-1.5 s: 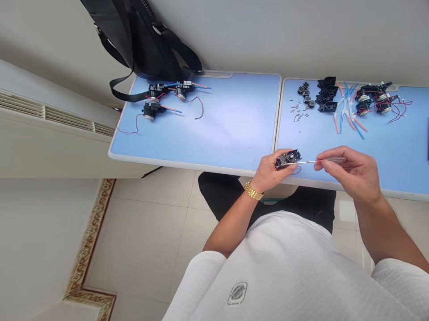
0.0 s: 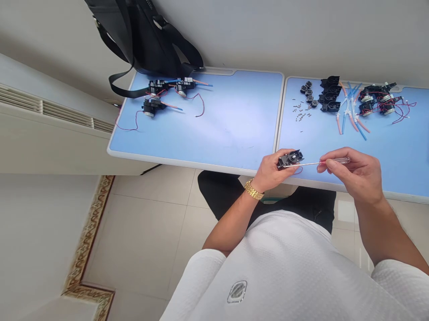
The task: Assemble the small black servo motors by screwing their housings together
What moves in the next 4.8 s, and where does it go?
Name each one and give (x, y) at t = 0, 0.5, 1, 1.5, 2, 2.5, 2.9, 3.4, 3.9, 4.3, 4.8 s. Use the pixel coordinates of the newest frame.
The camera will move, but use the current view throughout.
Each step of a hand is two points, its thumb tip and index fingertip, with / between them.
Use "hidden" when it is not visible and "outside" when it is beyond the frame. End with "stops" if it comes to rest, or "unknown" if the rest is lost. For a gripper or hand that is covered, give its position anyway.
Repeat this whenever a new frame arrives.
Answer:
thin screwdriver with clear handle: (318, 163) (317, 162) (317, 162) (317, 160) (316, 161) (318, 162) (321, 165) (318, 165) (319, 165) (309, 167) (305, 165)
right hand: (322, 160)/(320, 162) (322, 158)/(319, 161) (322, 157)/(319, 160) (321, 157)/(319, 159) (321, 158)/(318, 160) (323, 162)/(321, 161) (325, 165)/(322, 165) (323, 165)/(320, 165) (324, 164)/(321, 169) (320, 171)/(321, 179) (309, 170)/(310, 174)

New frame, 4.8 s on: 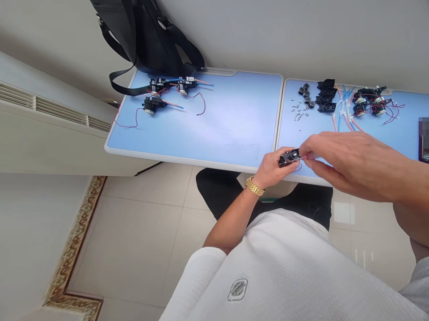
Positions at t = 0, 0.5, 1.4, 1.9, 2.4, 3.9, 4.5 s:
thin screwdriver with clear handle: (305, 158) (307, 151) stops
right hand: (309, 161)/(310, 167) (305, 154)/(303, 155) (299, 151)/(314, 156) (298, 150)/(310, 159) (303, 151)/(308, 160) (295, 154)/(314, 160) (301, 152)/(315, 160)

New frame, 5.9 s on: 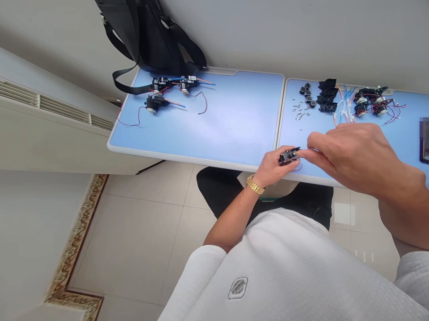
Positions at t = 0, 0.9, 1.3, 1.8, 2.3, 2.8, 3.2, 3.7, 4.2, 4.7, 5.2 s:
thin screwdriver with clear handle: (309, 149) (306, 151) (308, 149) (307, 150) (307, 147) (309, 149) (306, 151) (305, 155) (304, 156) (334, 131) (334, 135)
right hand: (302, 150)/(318, 158) (301, 154)/(302, 157) (301, 149)/(317, 156) (303, 151)/(309, 160) (305, 149)/(302, 153) (299, 152)/(313, 156) (303, 150)/(310, 161) (302, 156)/(308, 164) (305, 159)/(306, 166) (343, 128)/(341, 130) (339, 132)/(336, 134)

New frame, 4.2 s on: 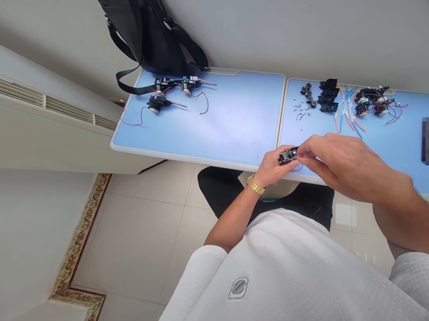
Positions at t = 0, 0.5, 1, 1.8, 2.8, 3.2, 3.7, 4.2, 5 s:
thin screwdriver with clear handle: (304, 156) (337, 131) (340, 133) (324, 142) stops
blue, white and red tube: hidden hidden hidden hidden (346, 111) (352, 112) (340, 141) (307, 155) (309, 154)
right hand: (305, 159)/(306, 166) (344, 128)/(342, 130) (340, 132)/(337, 134) (324, 149)/(323, 150) (335, 122)/(334, 120) (350, 120)/(346, 123) (337, 144)/(332, 146) (308, 162)/(308, 166) (306, 130)/(299, 129)

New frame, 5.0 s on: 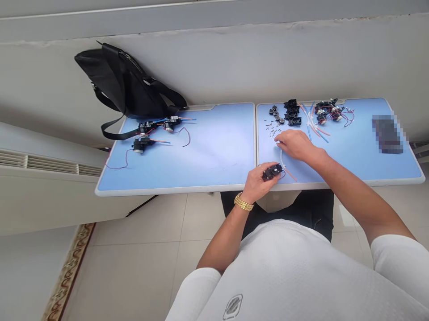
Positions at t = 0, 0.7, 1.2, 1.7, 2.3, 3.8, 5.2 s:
left hand: (281, 175)/(278, 166) (280, 175)/(279, 166) (280, 175)/(278, 166) (278, 174)/(276, 165) (277, 174)/(276, 166) (279, 174)/(276, 165) (272, 177)/(283, 172)
right hand: (280, 143)/(275, 143) (281, 141)/(280, 146) (288, 127)/(286, 132) (304, 125)/(300, 118) (300, 118)/(296, 111) (293, 155)/(291, 153) (288, 170)/(286, 171)

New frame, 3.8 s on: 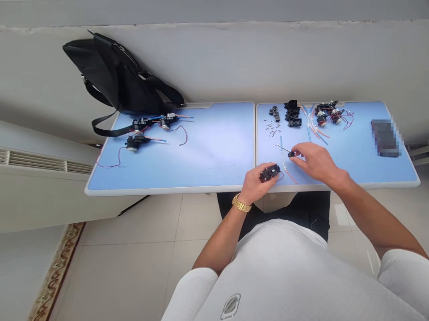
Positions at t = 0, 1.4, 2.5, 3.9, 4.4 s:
black servo motor housing with red wire: (269, 173) (276, 173) (278, 177) stops
left hand: (278, 176)/(276, 167) (271, 178)/(282, 173) stops
right hand: (293, 157)/(291, 155) (288, 171)/(285, 172) (294, 169)/(292, 172) (297, 157)/(289, 157) (297, 156)/(292, 159)

